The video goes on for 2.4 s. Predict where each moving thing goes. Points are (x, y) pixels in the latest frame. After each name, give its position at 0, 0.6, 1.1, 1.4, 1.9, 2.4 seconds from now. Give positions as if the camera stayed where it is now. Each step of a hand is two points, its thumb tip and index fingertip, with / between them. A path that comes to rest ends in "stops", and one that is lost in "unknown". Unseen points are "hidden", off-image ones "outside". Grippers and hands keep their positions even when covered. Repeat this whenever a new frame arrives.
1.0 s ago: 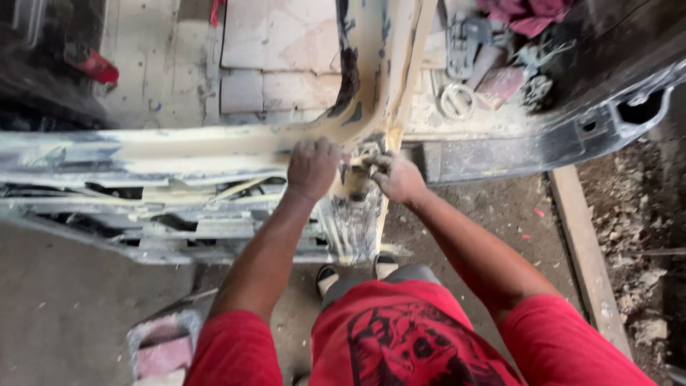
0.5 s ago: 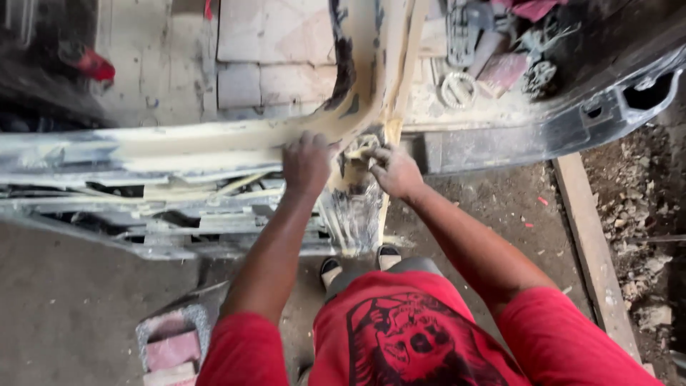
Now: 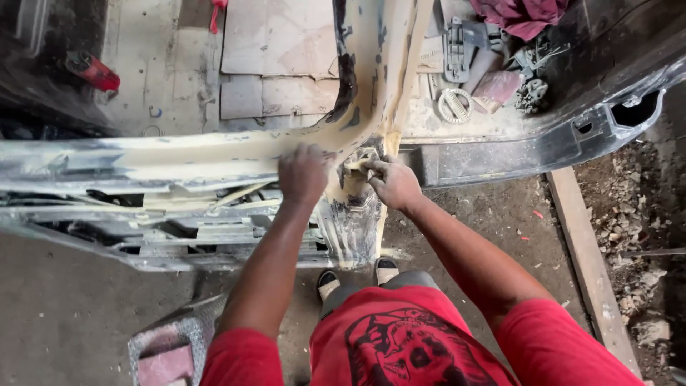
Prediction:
small piece of sandpaper: (325, 164) (339, 170) (332, 167) (337, 168) (341, 172) (343, 176)
left hand: (336, 159)/(319, 162) (336, 157)/(331, 156) (337, 160)/(321, 160) (342, 160)/(325, 161) (344, 166)/(326, 164) (345, 166)/(336, 164)

